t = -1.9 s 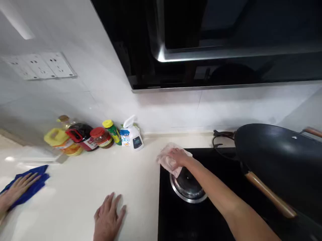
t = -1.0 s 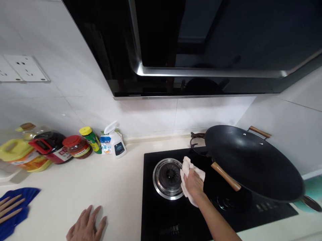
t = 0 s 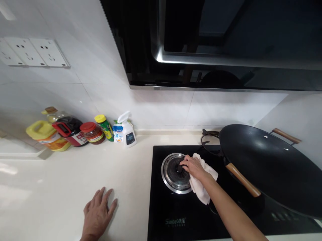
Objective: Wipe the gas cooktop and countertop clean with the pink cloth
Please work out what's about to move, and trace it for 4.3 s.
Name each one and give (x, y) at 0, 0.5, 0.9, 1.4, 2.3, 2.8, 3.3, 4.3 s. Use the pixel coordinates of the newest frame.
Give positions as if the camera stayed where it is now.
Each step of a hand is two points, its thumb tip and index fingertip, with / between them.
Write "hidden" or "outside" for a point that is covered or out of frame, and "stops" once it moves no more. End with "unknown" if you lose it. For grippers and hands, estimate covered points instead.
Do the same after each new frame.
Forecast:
pink cloth: (202, 179) (203, 179) (203, 183) (202, 194) (161, 174) (183, 208) (198, 205) (189, 153)
right hand: (184, 167)/(180, 166) (183, 165)/(182, 168) (193, 159)/(190, 161) (188, 183)/(189, 172) (150, 168)/(156, 157) (176, 204)/(173, 184) (195, 196)/(195, 184) (181, 148)/(186, 143)

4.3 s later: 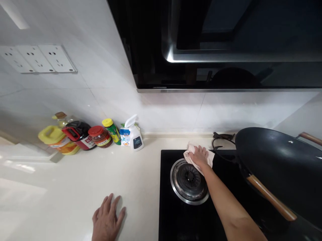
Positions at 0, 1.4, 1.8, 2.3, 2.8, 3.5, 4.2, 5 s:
pink cloth: (199, 158) (201, 145) (174, 146) (152, 164) (145, 186) (145, 207) (170, 195) (212, 240)
right hand: (190, 152)/(195, 147) (198, 141)/(203, 138) (166, 145)/(171, 142) (141, 169)/(145, 160) (138, 197)/(139, 184) (135, 224)/(137, 207) (160, 201)/(164, 190) outside/(207, 233)

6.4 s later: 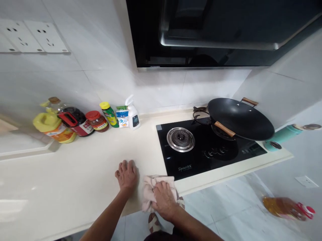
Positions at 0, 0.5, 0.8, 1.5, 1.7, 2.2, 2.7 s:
pink cloth: (160, 193) (147, 175) (151, 177) (147, 149) (146, 138) (140, 148) (107, 184)
left hand: (132, 167)/(131, 162) (126, 181)/(126, 174) (146, 170)/(146, 162) (158, 145)/(154, 139) (156, 134)/(152, 130) (150, 145)/(147, 139) (120, 175)/(114, 167)
right hand: (152, 202)/(151, 193) (177, 160)/(174, 157) (187, 156)/(189, 153) (182, 158)/(188, 153) stops

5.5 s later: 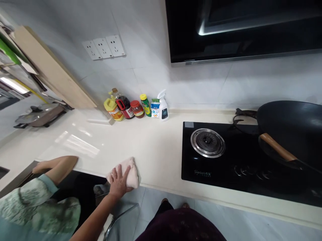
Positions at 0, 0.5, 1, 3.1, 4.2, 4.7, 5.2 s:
pink cloth: (124, 175) (165, 173) (167, 166) (132, 148) (155, 133) stops
white spray bottle: (164, 107) (164, 107) (164, 107) (164, 107) (164, 107) (163, 108) (143, 127)
left hand: (129, 187)/(128, 168) (174, 199)/(171, 169) (179, 173)/(176, 157) (155, 175)/(155, 158) (163, 131)/(162, 126) (165, 111)/(163, 110) (144, 132)/(144, 128)

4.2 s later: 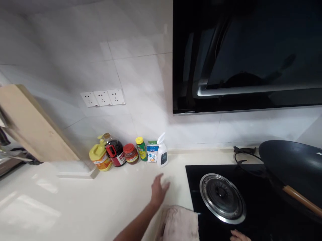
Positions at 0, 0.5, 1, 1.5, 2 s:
white spray bottle: (163, 151) (163, 152) (142, 183) (124, 186) (124, 186)
left hand: (168, 183)/(165, 175) (166, 155)/(163, 153) (144, 190)/(143, 183) (132, 206)/(123, 195) (181, 224)/(181, 206)

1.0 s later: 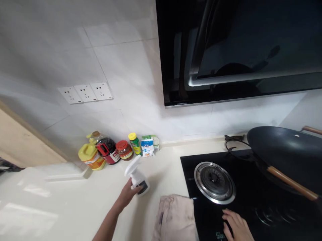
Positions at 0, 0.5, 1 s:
pink cloth: (175, 219) (175, 219) (179, 212)
white spray bottle: (138, 178) (120, 183) (120, 183)
left hand: (141, 185)/(139, 178) (129, 201)/(120, 192) (179, 211)/(177, 195)

